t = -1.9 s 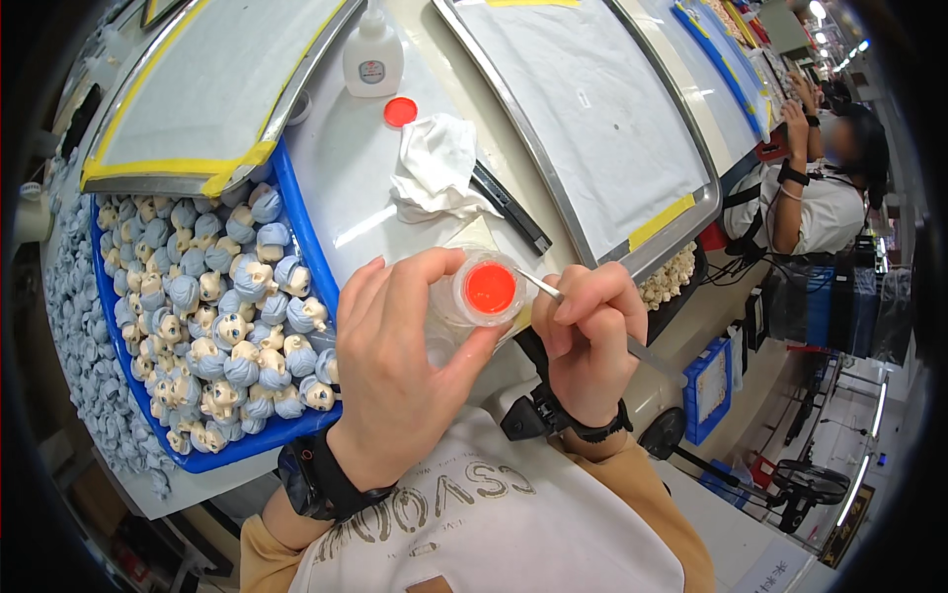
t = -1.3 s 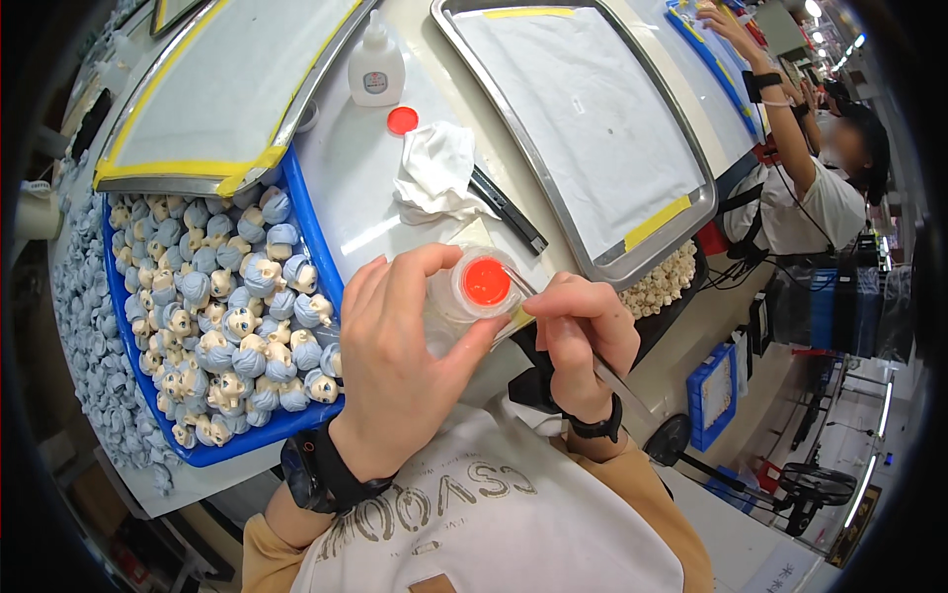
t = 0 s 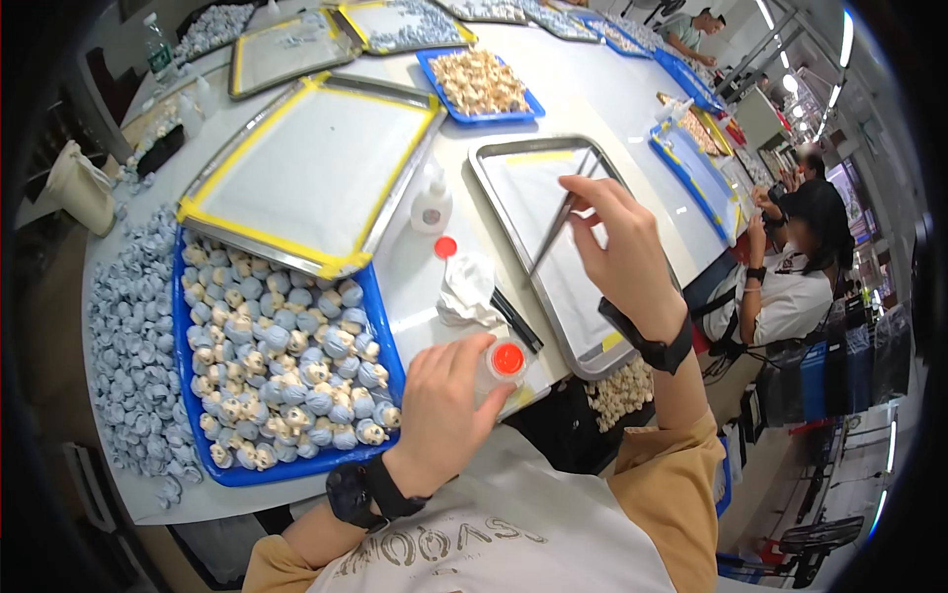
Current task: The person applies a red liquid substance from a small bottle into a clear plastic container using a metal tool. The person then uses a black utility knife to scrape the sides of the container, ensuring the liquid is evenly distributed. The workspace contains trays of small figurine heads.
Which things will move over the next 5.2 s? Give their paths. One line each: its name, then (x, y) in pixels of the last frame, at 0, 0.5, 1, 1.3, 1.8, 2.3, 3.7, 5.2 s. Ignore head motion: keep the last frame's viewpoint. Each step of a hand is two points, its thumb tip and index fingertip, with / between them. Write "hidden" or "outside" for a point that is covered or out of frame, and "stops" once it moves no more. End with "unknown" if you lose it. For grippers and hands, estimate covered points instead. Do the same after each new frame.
metal tweezers: (561, 216) (424, 271) stops
black utility knife: (515, 320) (515, 320) (520, 315) (517, 294) (596, 345) (585, 368) (561, 348) (560, 344)
left hand: (505, 391)/(489, 339) (492, 425)/(467, 352) (502, 402)/(483, 344) (502, 388)/(483, 341) (499, 385)/(496, 335) (498, 387)/(494, 336) (485, 397)/(489, 341) (482, 393)/(486, 340)
right hand: (581, 218)/(566, 183) (443, 247)/(430, 228) (498, 309)/(514, 295) (512, 290)/(519, 277) (600, 358)/(581, 348) (592, 383)/(575, 360) (563, 366)/(548, 335) (531, 364)/(561, 341)

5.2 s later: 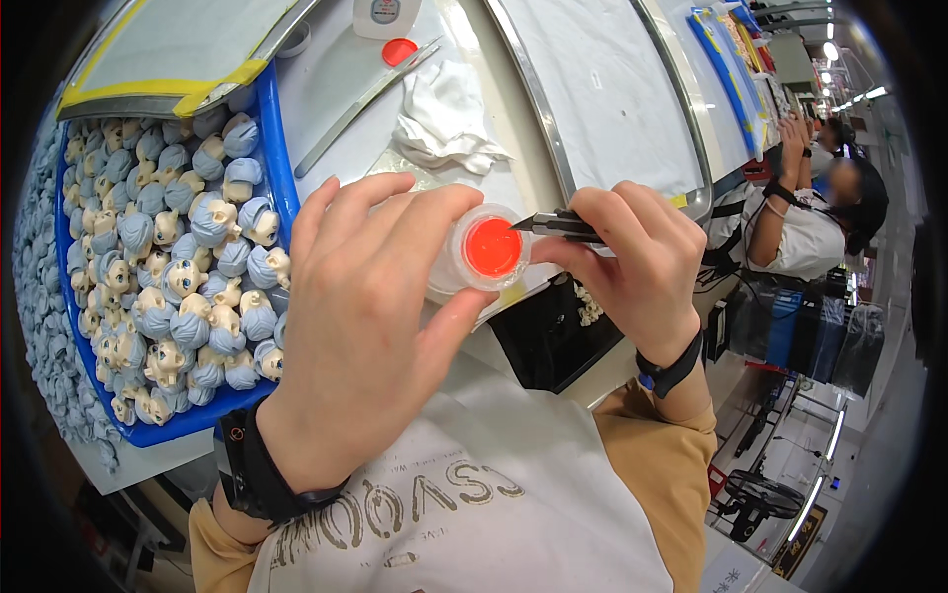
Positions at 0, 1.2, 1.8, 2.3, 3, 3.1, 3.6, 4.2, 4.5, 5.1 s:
black utility knife: (590, 230) (590, 236) (596, 237) (591, 231) (592, 235) (598, 236) (594, 240) (591, 243) (603, 263) (587, 229)
right hand: (530, 250)/(583, 222) (529, 252)/(573, 218) (536, 253)/(571, 215) (531, 250)/(567, 212) (534, 256)/(571, 218) (538, 256)/(575, 219) (535, 261)/(576, 225) (528, 267)/(581, 233) (536, 277)/(592, 238) (517, 268)/(556, 188)

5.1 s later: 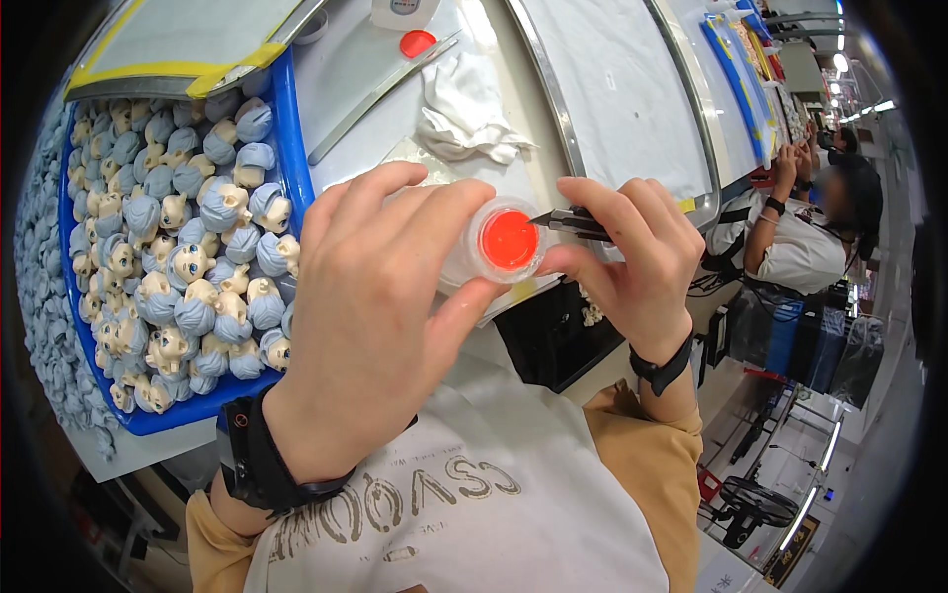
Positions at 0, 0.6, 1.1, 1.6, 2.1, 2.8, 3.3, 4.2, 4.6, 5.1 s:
right hand: (529, 265)/(570, 187) (499, 276)/(578, 225) (506, 261)/(587, 236) (508, 266)/(588, 233) (508, 264)/(592, 238) (501, 291)/(585, 209) (503, 275)/(576, 195) (505, 263)/(595, 235) (504, 263)/(598, 245) (506, 264)/(593, 243)

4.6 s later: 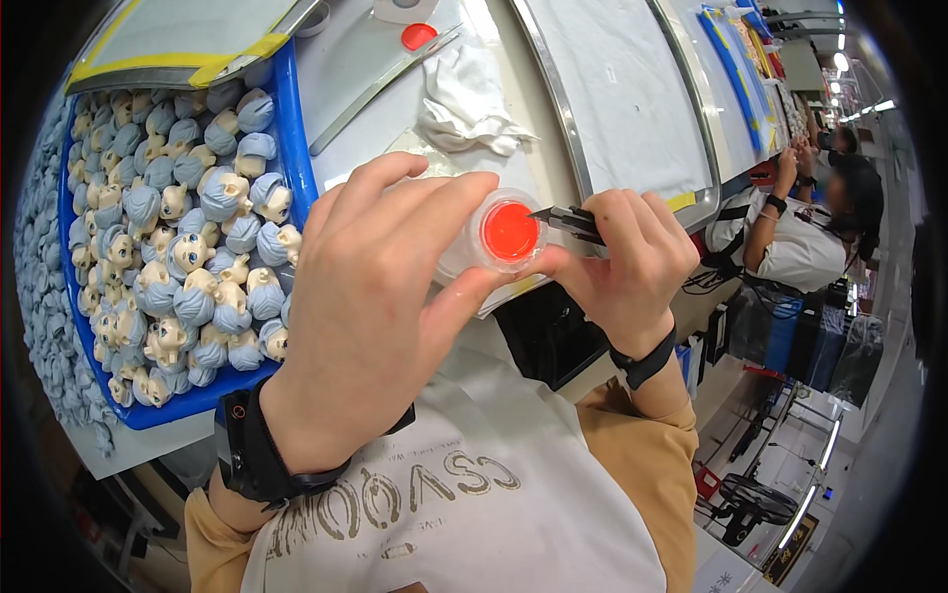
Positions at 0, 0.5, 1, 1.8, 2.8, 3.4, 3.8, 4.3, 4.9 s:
black utility knife: (598, 230) (601, 229) (603, 230) (627, 229) (598, 218) stops
right hand: (505, 254)/(600, 236) (507, 255)/(594, 234) (506, 257)/(596, 232) (520, 252)/(629, 240) (528, 243)/(574, 169) (521, 263)/(581, 205) (514, 269)/(590, 205) (512, 273)/(589, 211) (515, 272)/(591, 214)

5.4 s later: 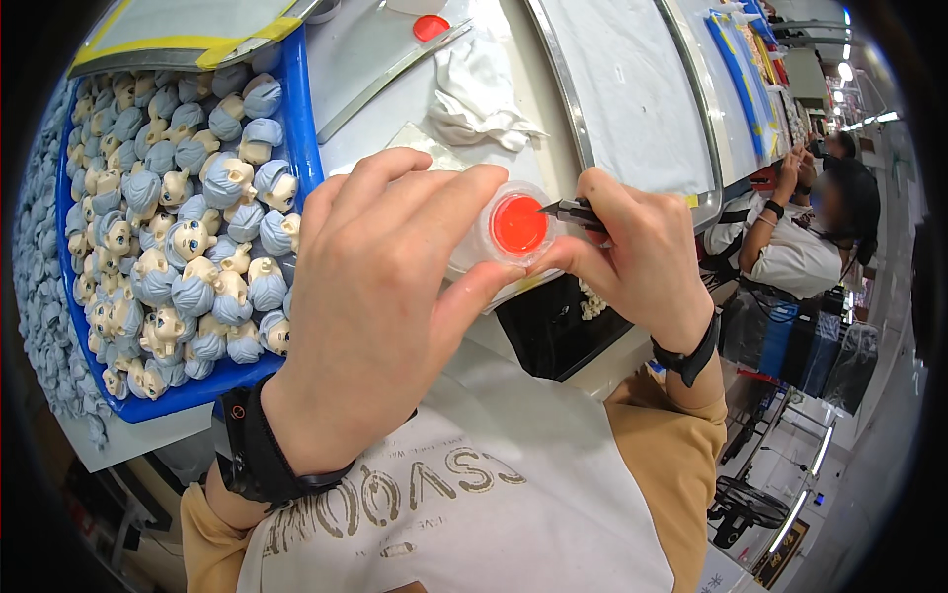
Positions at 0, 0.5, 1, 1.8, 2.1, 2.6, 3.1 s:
right hand: (519, 263)/(593, 223) (514, 265)/(589, 214) (515, 262)/(593, 230) (512, 265)/(595, 240) (511, 265)/(595, 246) (512, 274)/(602, 231) (516, 270)/(601, 219)

